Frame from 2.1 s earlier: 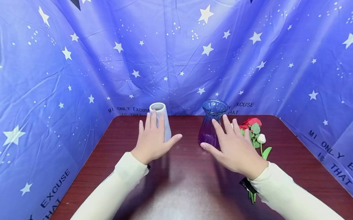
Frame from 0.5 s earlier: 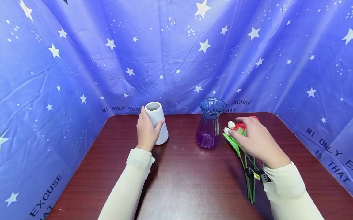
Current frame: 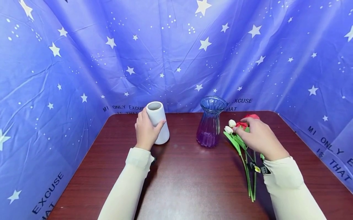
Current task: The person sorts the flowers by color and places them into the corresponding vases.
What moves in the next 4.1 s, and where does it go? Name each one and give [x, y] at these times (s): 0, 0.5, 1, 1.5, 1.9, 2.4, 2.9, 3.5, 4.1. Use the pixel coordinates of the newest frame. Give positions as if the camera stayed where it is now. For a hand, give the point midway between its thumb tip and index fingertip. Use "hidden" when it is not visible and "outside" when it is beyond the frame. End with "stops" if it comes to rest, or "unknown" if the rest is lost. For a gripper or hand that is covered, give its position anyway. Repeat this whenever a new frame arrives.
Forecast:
right hand: [242, 125] [238, 136] [241, 143] [243, 146] [242, 147] [241, 151] [243, 150] [245, 148] [245, 144]

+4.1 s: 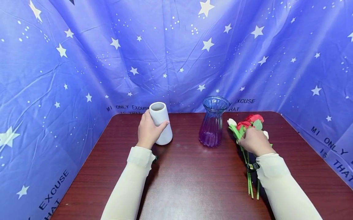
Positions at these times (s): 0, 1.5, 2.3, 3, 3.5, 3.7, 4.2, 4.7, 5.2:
white tulip with green stem: [241, 143] [244, 131] [243, 128] [242, 125] [241, 124] [238, 122] [229, 114] [220, 112] [211, 107]
right hand: [248, 144] [249, 129] [250, 126] [247, 123] [246, 122] [243, 120] [234, 113] [226, 110] [218, 105]

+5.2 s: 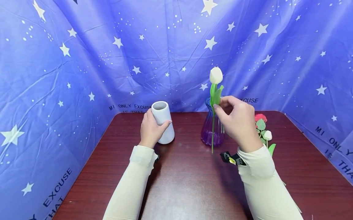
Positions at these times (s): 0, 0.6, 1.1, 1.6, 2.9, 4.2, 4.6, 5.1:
white tulip with green stem: [214, 106] [204, 101] [198, 96] [195, 91] [184, 84] [179, 86] [176, 90] [172, 95]
right hand: [221, 104] [210, 99] [205, 96] [203, 92] [191, 83] [186, 84] [183, 90] [180, 95]

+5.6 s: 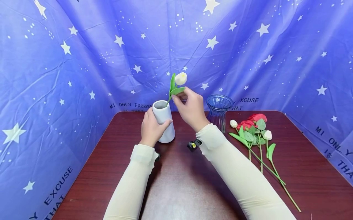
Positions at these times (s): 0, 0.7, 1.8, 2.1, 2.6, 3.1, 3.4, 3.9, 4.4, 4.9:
white tulip with green stem: [171, 94] [165, 97] [163, 100] stops
right hand: [177, 94] [170, 98] [169, 102] [170, 102] [170, 103] [174, 105] [177, 110] [183, 116] [191, 118] [202, 118]

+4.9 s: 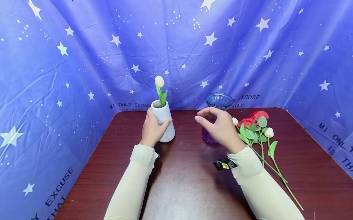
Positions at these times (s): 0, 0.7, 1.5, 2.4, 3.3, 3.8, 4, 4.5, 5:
white tulip with green stem: [249, 145] [249, 145] [249, 145] [249, 145] [249, 145] [248, 143] [248, 144] [247, 142] [244, 137]
right hand: [201, 116] [222, 113] [235, 116] [241, 127] [247, 136] [248, 140] [248, 140] [247, 139] [249, 134]

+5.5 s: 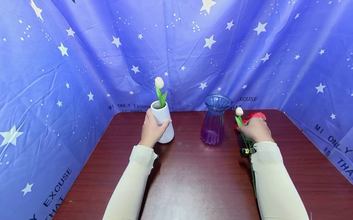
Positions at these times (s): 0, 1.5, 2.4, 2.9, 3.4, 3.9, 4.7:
white tulip with green stem: [243, 132] [244, 118] [246, 111] [243, 110] [242, 109] [241, 107] [239, 104]
right hand: [246, 131] [249, 112] [250, 106] [247, 106] [247, 105] [245, 104] [244, 103]

